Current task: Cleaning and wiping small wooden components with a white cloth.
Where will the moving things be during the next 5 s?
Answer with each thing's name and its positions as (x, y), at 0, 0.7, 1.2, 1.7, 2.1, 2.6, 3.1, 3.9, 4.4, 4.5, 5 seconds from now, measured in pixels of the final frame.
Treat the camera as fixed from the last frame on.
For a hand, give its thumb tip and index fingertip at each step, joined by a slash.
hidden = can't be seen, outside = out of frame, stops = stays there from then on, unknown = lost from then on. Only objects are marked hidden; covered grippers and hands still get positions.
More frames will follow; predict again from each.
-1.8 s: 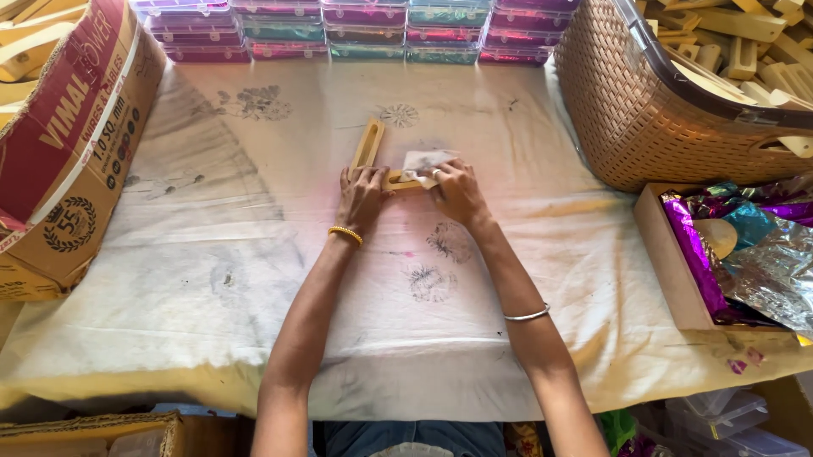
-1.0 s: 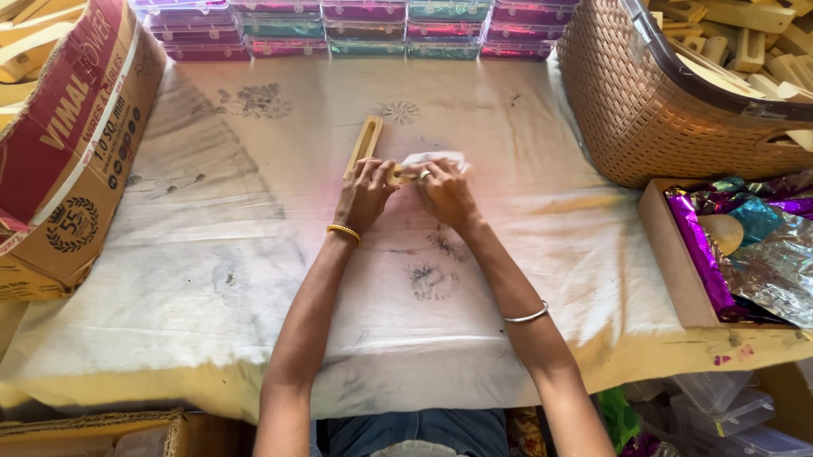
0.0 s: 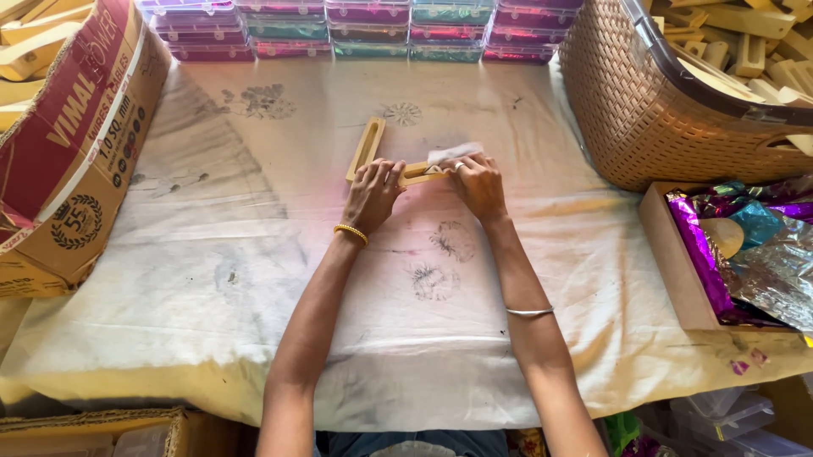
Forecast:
slotted wooden block: (418, 173) (407, 174) (413, 170) (415, 171) (421, 171) (420, 172) (417, 174) (438, 172) (439, 170) (431, 190) (435, 187)
small white cloth: (453, 155) (425, 166) (447, 162) (442, 159) (463, 151) (455, 156) (428, 158) (419, 174) (472, 152) (447, 161) (479, 146)
left hand: (403, 189)/(401, 161) (405, 189)/(394, 147) (402, 183)/(399, 154) (406, 187)/(403, 162) (407, 189)/(404, 164) (406, 189)/(405, 166) (405, 191)/(402, 161) (405, 191)/(402, 155) (406, 184)/(409, 165) (404, 178)/(408, 163) (423, 201)/(402, 185)
right hand: (449, 171)/(444, 165) (421, 169)/(421, 170) (427, 173)/(436, 166) (442, 172)/(436, 161) (462, 168)/(461, 156) (451, 174)/(443, 164) (435, 170)/(427, 156) (403, 187)/(404, 164) (467, 158)/(464, 143) (453, 164)/(450, 150) (485, 148)/(489, 143)

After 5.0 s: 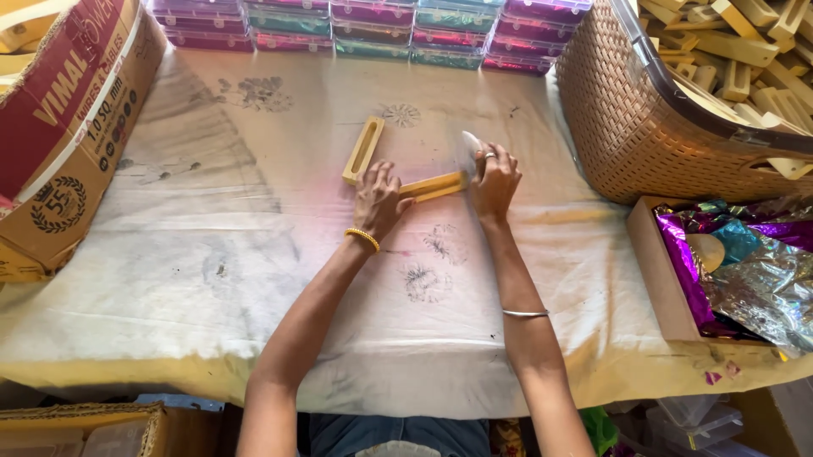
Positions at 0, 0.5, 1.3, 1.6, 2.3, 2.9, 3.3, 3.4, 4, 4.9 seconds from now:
slotted wooden block: (427, 189) (414, 186) (409, 179) (413, 176) (424, 178) (408, 179) (409, 186) (410, 189) (416, 190) (408, 184)
small white cloth: (473, 151) (432, 168) (427, 172) (438, 165) (443, 173) (426, 183) (428, 186) (435, 190) (435, 175) (407, 173)
left hand: (414, 202)/(394, 185) (405, 186)/(393, 179) (403, 177)/(391, 154) (400, 181)/(386, 148) (408, 188)/(411, 166) (399, 177)/(393, 161) (405, 179)/(390, 145) (403, 184)/(388, 152) (403, 201)/(402, 178) (374, 159)/(393, 163)
right hand: (478, 153)/(482, 148) (432, 166)/(439, 164) (428, 179)/(428, 166) (444, 172)/(445, 157) (446, 179)/(444, 160) (415, 187)/(414, 163) (414, 184)/(411, 173) (432, 180)/(427, 178) (441, 169)/(446, 176) (413, 187)/(410, 162)

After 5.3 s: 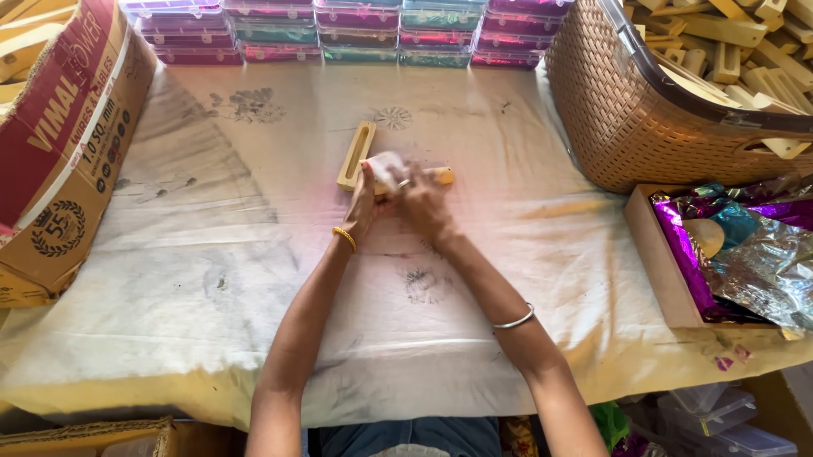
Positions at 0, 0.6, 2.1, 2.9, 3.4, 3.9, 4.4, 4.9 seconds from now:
small white cloth: (387, 170) (426, 169) (430, 162) (425, 159) (391, 172) (441, 154) (417, 169) (448, 139)
left hand: (363, 162)/(383, 160) (384, 171)/(381, 162) (409, 197)/(402, 164) (406, 192)/(400, 166) (398, 194)/(392, 175) (402, 182)/(392, 161) (393, 176)/(385, 156) (388, 175)/(390, 164)
right hand: (405, 190)/(389, 176) (423, 189)/(431, 159) (437, 163)/(444, 159) (431, 170)/(436, 164) (399, 187)/(397, 175) (449, 154)/(457, 150) (420, 182)/(418, 166) (441, 157)/(446, 143)

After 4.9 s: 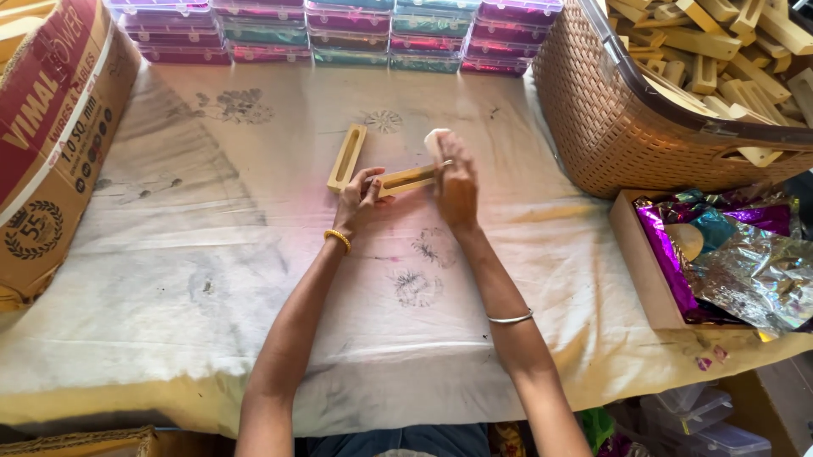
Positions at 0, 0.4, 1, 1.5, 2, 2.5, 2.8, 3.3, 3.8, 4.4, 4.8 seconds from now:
slotted wooden block: (408, 180) (397, 184) (399, 180) (411, 178) (419, 177) (367, 170) (362, 165) (411, 196) (416, 197) (412, 191) (409, 188)
small white cloth: (440, 145) (410, 162) (425, 157) (443, 162) (446, 161) (402, 169) (429, 137) (422, 154) (426, 173) (437, 162) (435, 163)
left hand: (380, 179)/(381, 169) (385, 182)/(373, 164) (377, 175)/(378, 170) (383, 169)/(383, 162) (397, 185)/(391, 170) (380, 172)/(380, 159) (369, 165)/(373, 154) (427, 212)/(411, 188) (414, 209)/(405, 190) (412, 202)/(405, 179) (405, 201)/(401, 174)
right hand: (432, 162)/(437, 148) (414, 177)/(409, 156) (424, 173)/(425, 154) (456, 155)/(446, 167) (462, 150)/(449, 173) (420, 163)/(413, 167) (434, 152)/(436, 149) (417, 181)/(424, 158) (426, 177)/(428, 178) (424, 184)/(435, 159) (423, 183)/(433, 163)

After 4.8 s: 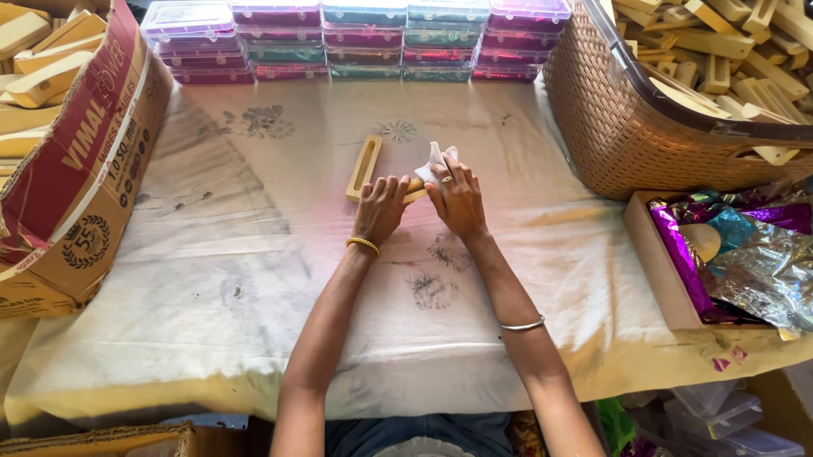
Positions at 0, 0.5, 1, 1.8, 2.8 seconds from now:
small white cloth: (437, 164) (431, 180) (432, 182) (433, 191) (419, 179)
left hand: (410, 201)/(405, 176) (401, 194)/(408, 178) (402, 196)/(409, 180) (399, 196)/(399, 180) (390, 191)/(388, 187)
right hand: (426, 184)/(435, 164) (425, 183)/(432, 172) (434, 175)/(437, 182) (429, 179)/(437, 189) (421, 181)/(426, 176)

